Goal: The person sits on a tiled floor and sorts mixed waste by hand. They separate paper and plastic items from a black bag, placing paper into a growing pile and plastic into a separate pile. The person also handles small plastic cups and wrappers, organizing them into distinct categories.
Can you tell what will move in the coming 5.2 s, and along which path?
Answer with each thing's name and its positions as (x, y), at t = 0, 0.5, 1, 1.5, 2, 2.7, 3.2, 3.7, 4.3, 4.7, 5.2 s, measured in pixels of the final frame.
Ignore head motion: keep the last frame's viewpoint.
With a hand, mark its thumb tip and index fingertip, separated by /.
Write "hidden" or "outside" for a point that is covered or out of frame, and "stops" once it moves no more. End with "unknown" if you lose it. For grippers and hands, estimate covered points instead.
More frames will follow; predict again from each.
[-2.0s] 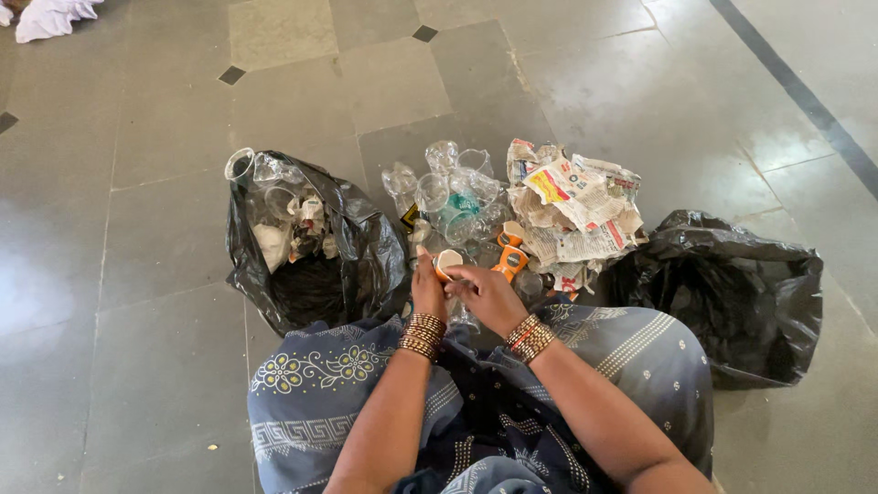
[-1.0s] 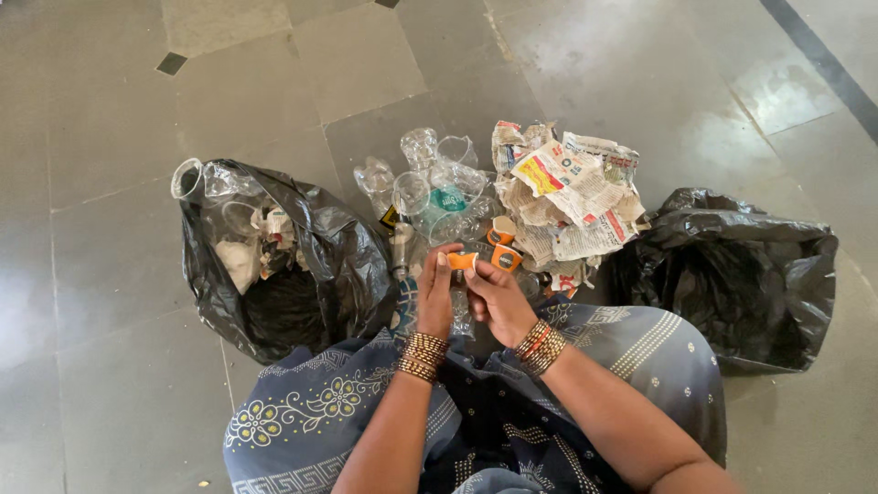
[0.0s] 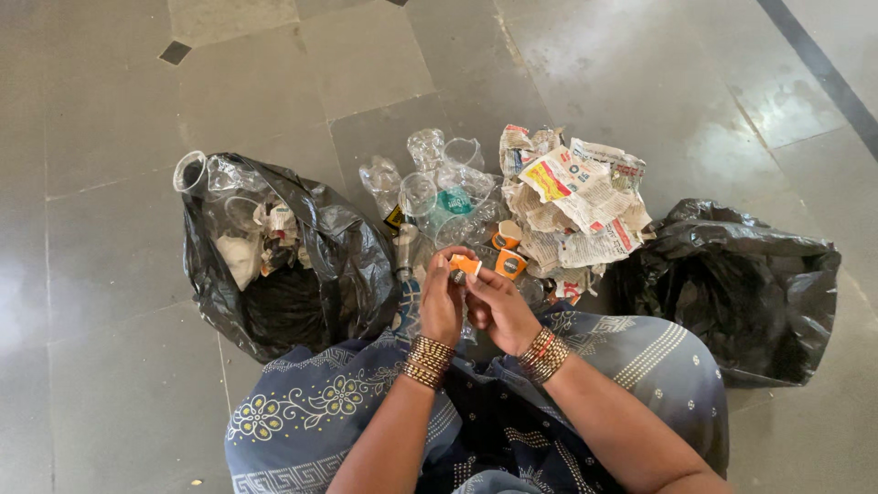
small orange paper cup: (465, 268) (442, 268) (436, 275) (491, 240) (479, 258) stops
clear plastic cup: (243, 214) (243, 214) (243, 214) (243, 214) (243, 214) (243, 214) (271, 236) (287, 250) (461, 300) (458, 304) (429, 310)
left hand: (440, 259)/(464, 254) (419, 257)/(448, 254) (412, 258)/(438, 259) (384, 249)/(405, 245) (247, 205)/(262, 209) (303, 225)/(285, 206) (248, 231)/(245, 229) (261, 242)/(255, 240) (449, 285)/(437, 256) (432, 276)/(430, 257) (409, 271)/(417, 263)
right hand: (472, 276)/(466, 283) (446, 307)/(441, 286) (452, 304)/(437, 291) (506, 245)/(507, 238) (509, 254)/(504, 243) (494, 256)/(487, 248) (492, 261)/(486, 255) (506, 279)/(498, 269) (453, 333)/(468, 260) (449, 330)/(455, 275) (470, 303)/(447, 286)

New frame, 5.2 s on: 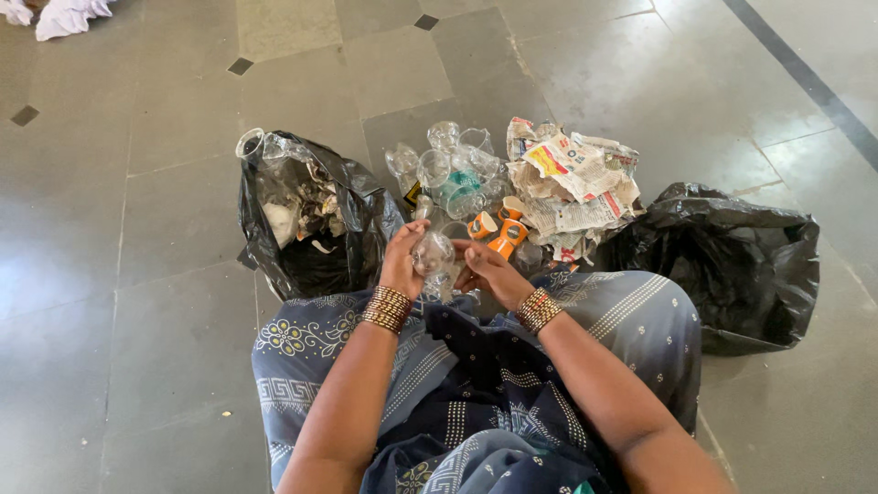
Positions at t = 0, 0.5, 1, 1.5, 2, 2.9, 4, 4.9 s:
clear plastic cup: (434, 252) (449, 242) (449, 246) (453, 268) (446, 273) (460, 264) (468, 255) (466, 256)
left hand: (419, 229)/(426, 224) (423, 225)/(440, 227) (426, 225)/(441, 231) (433, 234)/(450, 246) (432, 237)/(450, 252) (436, 236)/(454, 241) (437, 230)/(459, 232) (440, 232)/(460, 235)
right hand: (470, 253)/(452, 245) (476, 247)/(470, 246) (456, 272)/(447, 254) (448, 306)/(433, 270) (440, 300)/(422, 279) (451, 280)/(437, 261) (459, 270)/(445, 248) (462, 267)/(448, 247)

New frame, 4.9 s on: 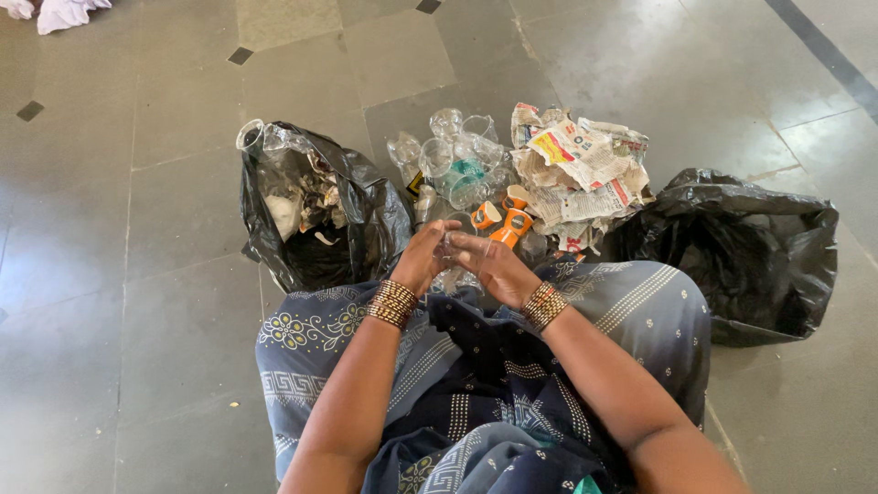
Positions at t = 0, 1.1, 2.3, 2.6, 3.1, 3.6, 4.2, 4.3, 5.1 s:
clear plastic cup: (466, 247) (465, 191) stops
pale newspaper scrap: hidden hidden hidden hidden hidden (331, 200) (327, 190) (343, 186) (445, 215)
left hand: (439, 223)/(460, 225) (401, 208)/(417, 209) (423, 210)/(430, 211) (302, 159)/(311, 161) (295, 204)/(295, 201) (350, 213)/(355, 204) (332, 195)/(319, 193) (352, 186)/(338, 184) (436, 209)/(435, 223)
right hand: (462, 259)/(448, 238) (495, 211)/(494, 208) (493, 197)/(498, 167) (496, 196)/(498, 174) (496, 197)/(490, 186) (494, 197)/(487, 190) (498, 201)/(490, 194) (496, 204)/(489, 197) (467, 225)/(472, 209)

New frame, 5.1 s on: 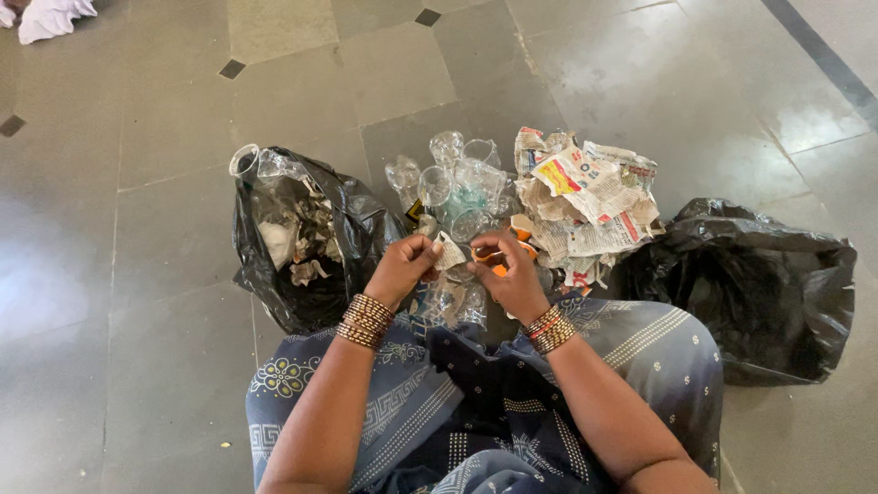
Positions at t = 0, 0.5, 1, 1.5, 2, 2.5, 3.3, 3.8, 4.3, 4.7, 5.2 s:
pale newspaper scrap: (449, 252) (453, 257) (475, 260) (467, 267) (455, 259) (452, 255) (601, 201) (591, 196) (586, 193) (593, 209) (605, 203)
dark purple and red printed paper scrap: hidden hidden hidden hidden hidden hidden hidden hidden (335, 235) (348, 241) (453, 271)
left hand: (439, 247)/(437, 260) (446, 248)/(439, 267) (448, 264)/(440, 274) (475, 274)/(458, 273) (437, 246)/(431, 242) (427, 231)/(423, 232) (256, 208)/(270, 212) (327, 226)/(317, 233) (342, 242)/(333, 240) (340, 221)/(322, 243) (448, 237)/(454, 241)
right hand: (471, 267)/(477, 251) (465, 274)/(467, 253) (502, 240)/(500, 237) (482, 253)/(484, 247) (496, 248)/(494, 240) (487, 245)/(490, 232) (645, 215)/(675, 206) (590, 237)/(600, 218) (597, 219)/(603, 211) (570, 222)/(569, 219) (478, 270)/(468, 259)

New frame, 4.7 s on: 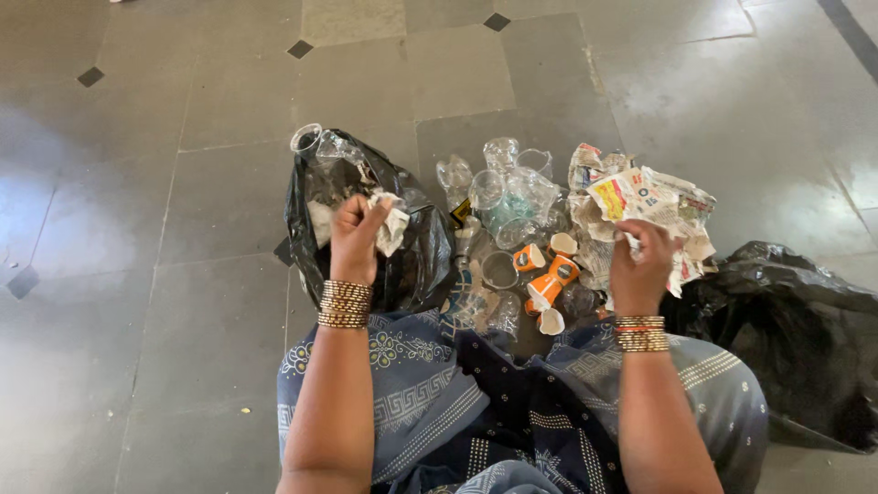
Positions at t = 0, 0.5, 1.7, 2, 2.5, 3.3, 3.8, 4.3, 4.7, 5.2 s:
dark purple and red printed paper scrap: (390, 224) (494, 269) (514, 254) (508, 252) (520, 254) (539, 256) (637, 222) (612, 235) (601, 243) (596, 245)
left hand: (385, 202)/(364, 222) (491, 234)/(495, 238) (482, 241)/(485, 241) (476, 246)/(476, 231) (489, 266)/(499, 226) (500, 283)/(500, 205) (457, 236)/(449, 187) (417, 205)/(415, 186) (340, 207)/(329, 207) (378, 252)/(375, 233)
right hand: (618, 235)/(618, 231) (516, 271)/(506, 258) (548, 260)/(539, 266) (536, 268)/(536, 258) (544, 262)/(548, 231) (579, 241)/(572, 228) (689, 230)/(689, 218) (628, 235)/(632, 226) (592, 279)/(626, 232) (616, 249)/(625, 233)

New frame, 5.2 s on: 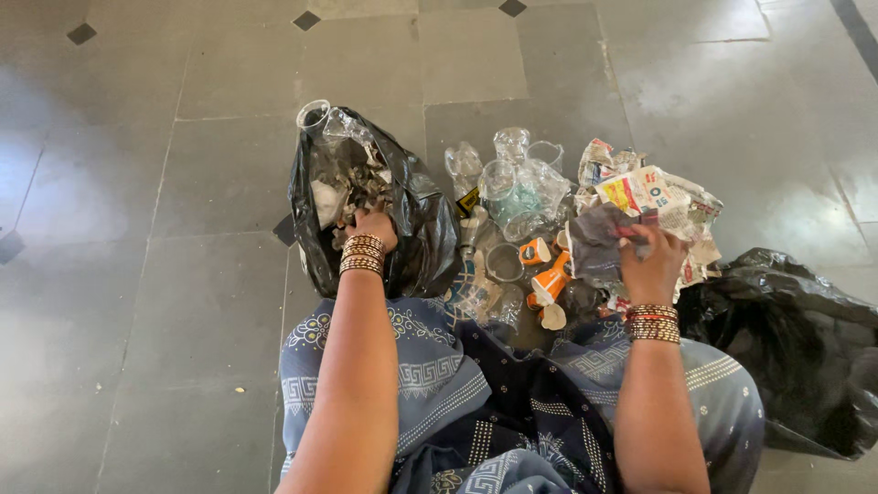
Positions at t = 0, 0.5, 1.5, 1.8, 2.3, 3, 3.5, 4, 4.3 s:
newspaper scrap with black stripe: hidden hidden (366, 186) (455, 205) (518, 258) (514, 256) (521, 248) (521, 238) (512, 240)
left hand: (386, 236)/(383, 218) (393, 218)/(394, 214) (370, 190)/(354, 186) (468, 217)/(446, 208) (520, 245)/(514, 251) (491, 247)/(502, 228) (516, 255)/(515, 237) (495, 226)/(492, 230) (483, 214)/(483, 212)
right hand: (625, 246)/(634, 230) (625, 242)/(628, 230) (621, 239)/(624, 228) (557, 253)/(554, 245) (529, 265)/(533, 260) (541, 261)/(542, 259) (519, 280)/(523, 274) (571, 247)/(566, 253) (545, 253)/(553, 252)

